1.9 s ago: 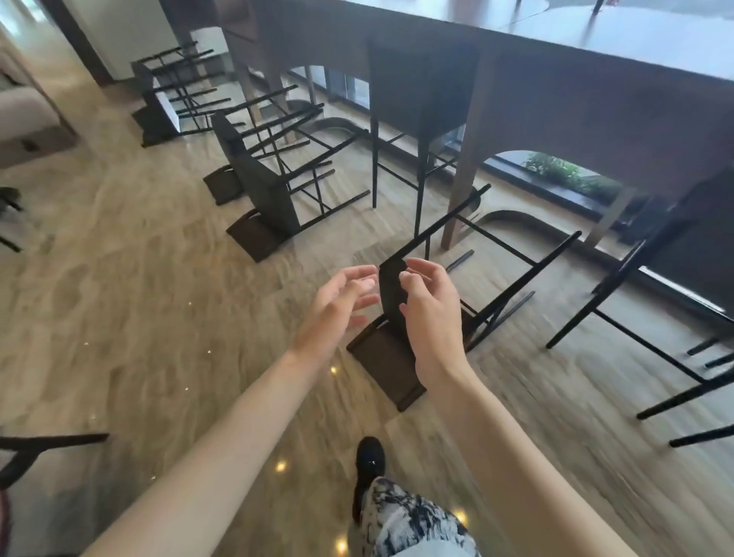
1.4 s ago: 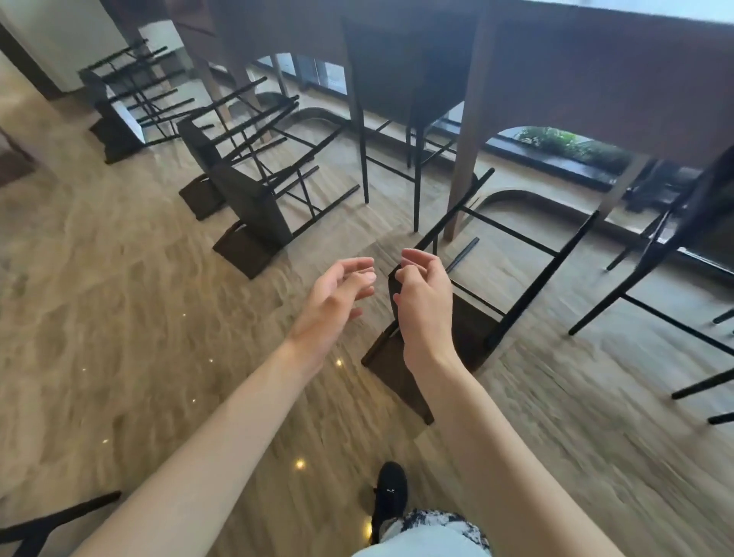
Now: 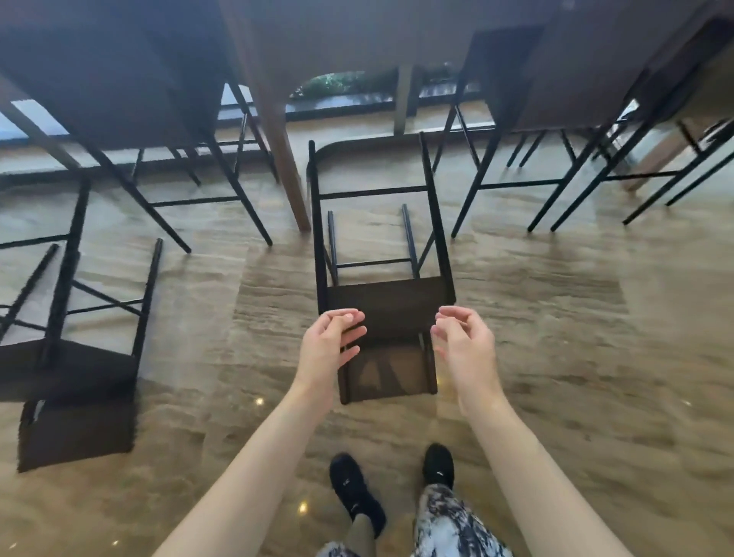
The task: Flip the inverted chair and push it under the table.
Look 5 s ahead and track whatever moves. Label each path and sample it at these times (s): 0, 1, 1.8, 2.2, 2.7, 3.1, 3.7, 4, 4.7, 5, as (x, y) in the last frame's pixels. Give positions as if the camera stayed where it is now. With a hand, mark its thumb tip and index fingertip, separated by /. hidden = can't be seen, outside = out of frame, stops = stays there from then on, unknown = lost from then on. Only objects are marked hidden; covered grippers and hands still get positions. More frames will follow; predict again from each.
dark brown bar chair: (384, 301) (384, 301) (383, 324) (381, 317) (381, 312) (381, 315) (387, 293) (390, 259) (386, 164) (384, 148)
left hand: (345, 318)/(359, 314) (371, 354)/(376, 365) (352, 377)/(344, 378) (348, 370)/(342, 375) (348, 369)/(342, 376) (343, 370)/(339, 377) (332, 362)/(324, 379) (329, 334)/(314, 352) (332, 210)/(324, 209) (322, 180)/(308, 178)
right hand: (442, 320)/(437, 311) (439, 373)/(439, 368) (423, 377)/(434, 374) (428, 367)/(433, 372) (428, 365)/(432, 372) (432, 367)/(438, 379) (456, 357)/(468, 375) (473, 323)/(484, 340) (472, 214)/(482, 196) (488, 162)/(479, 156)

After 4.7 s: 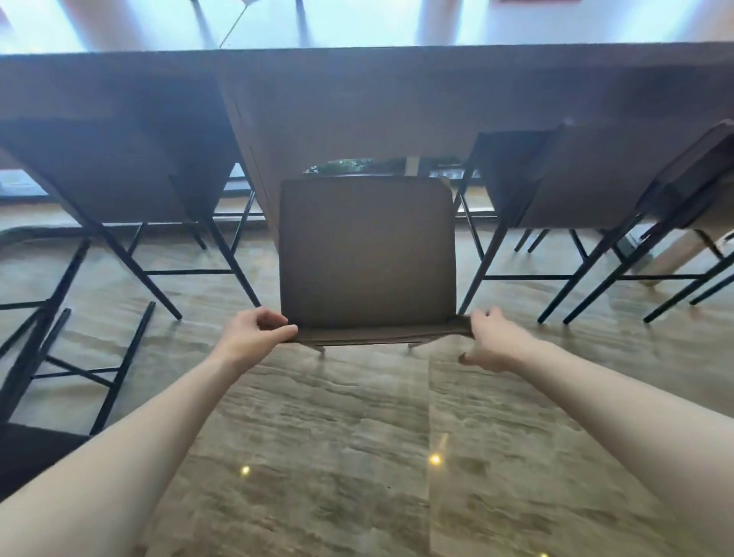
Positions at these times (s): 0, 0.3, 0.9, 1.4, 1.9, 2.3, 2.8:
dark brown bar chair: (369, 270) (372, 249) (371, 224) (361, 203) (358, 190) (359, 183) (364, 174)
left hand: (296, 328)/(288, 325) (290, 291)/(276, 287) (252, 239)/(274, 226) (256, 206)/(282, 193) (258, 192)/(284, 177) (262, 172)/(283, 164) (287, 172)/(285, 163)
right hand: (461, 345)/(474, 321) (480, 286)/(471, 275) (470, 227)/(460, 220) (458, 193)/(453, 189) (455, 176)/(449, 169) (451, 161)/(444, 156) (449, 163)/(440, 152)

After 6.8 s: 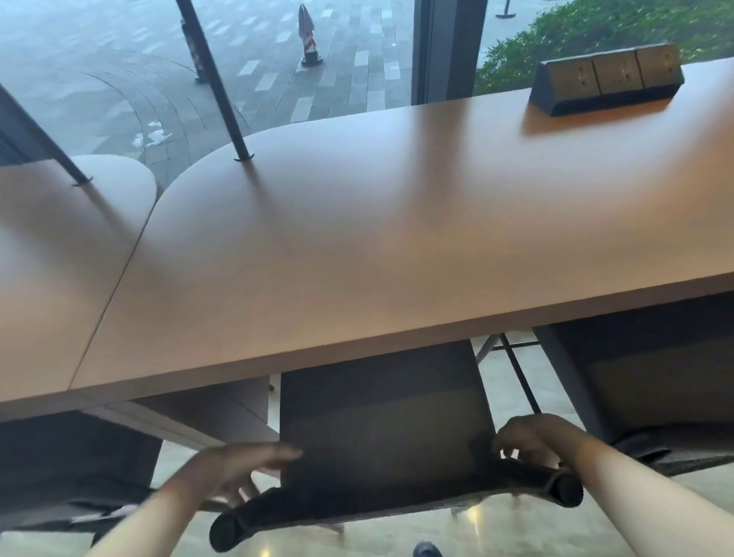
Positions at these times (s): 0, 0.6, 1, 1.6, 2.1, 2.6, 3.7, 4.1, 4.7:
dark brown bar chair: hidden (380, 435) (382, 424) (399, 440) stops

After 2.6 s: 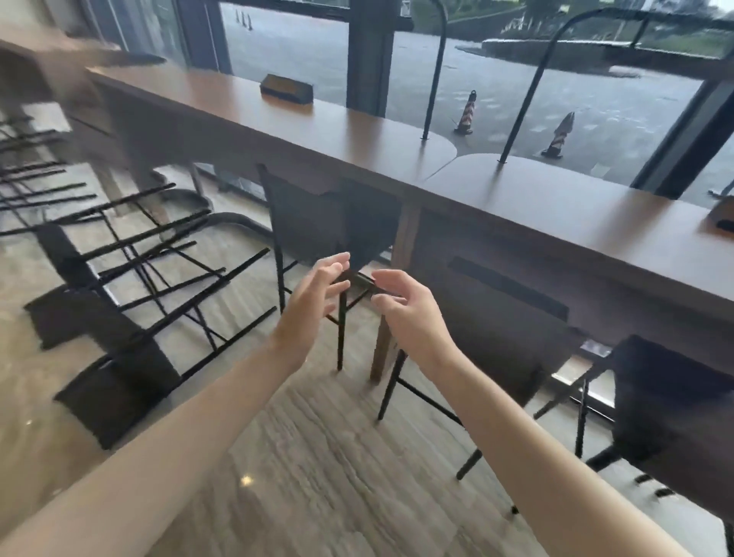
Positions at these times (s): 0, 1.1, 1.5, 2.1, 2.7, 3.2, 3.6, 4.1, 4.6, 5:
left hand: (321, 267)/(341, 252) outside outside outside outside outside outside outside outside (43, 344)/(44, 345)
right hand: (362, 297)/(357, 270) outside outside outside outside outside outside outside outside (54, 370)/(62, 366)

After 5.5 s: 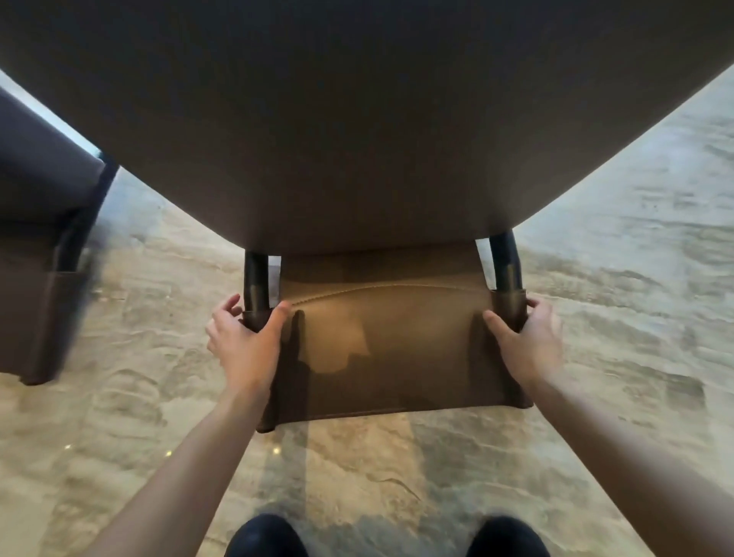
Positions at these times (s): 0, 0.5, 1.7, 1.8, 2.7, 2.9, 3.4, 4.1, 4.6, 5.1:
left hand: (285, 304)/(240, 297) (277, 334)/(276, 344) unknown
right hand: (489, 310)/(518, 306) (499, 330)/(511, 342) unknown

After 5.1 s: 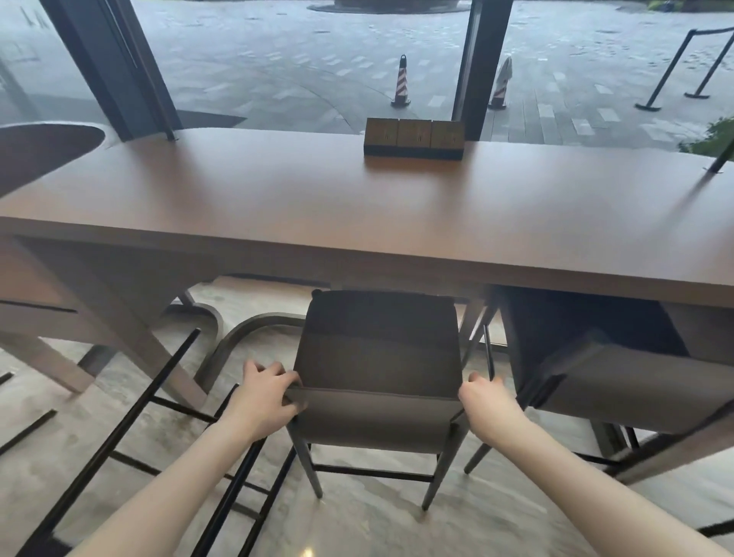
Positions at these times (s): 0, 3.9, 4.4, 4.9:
dark brown bar chair: (378, 385) hidden hidden (376, 325)

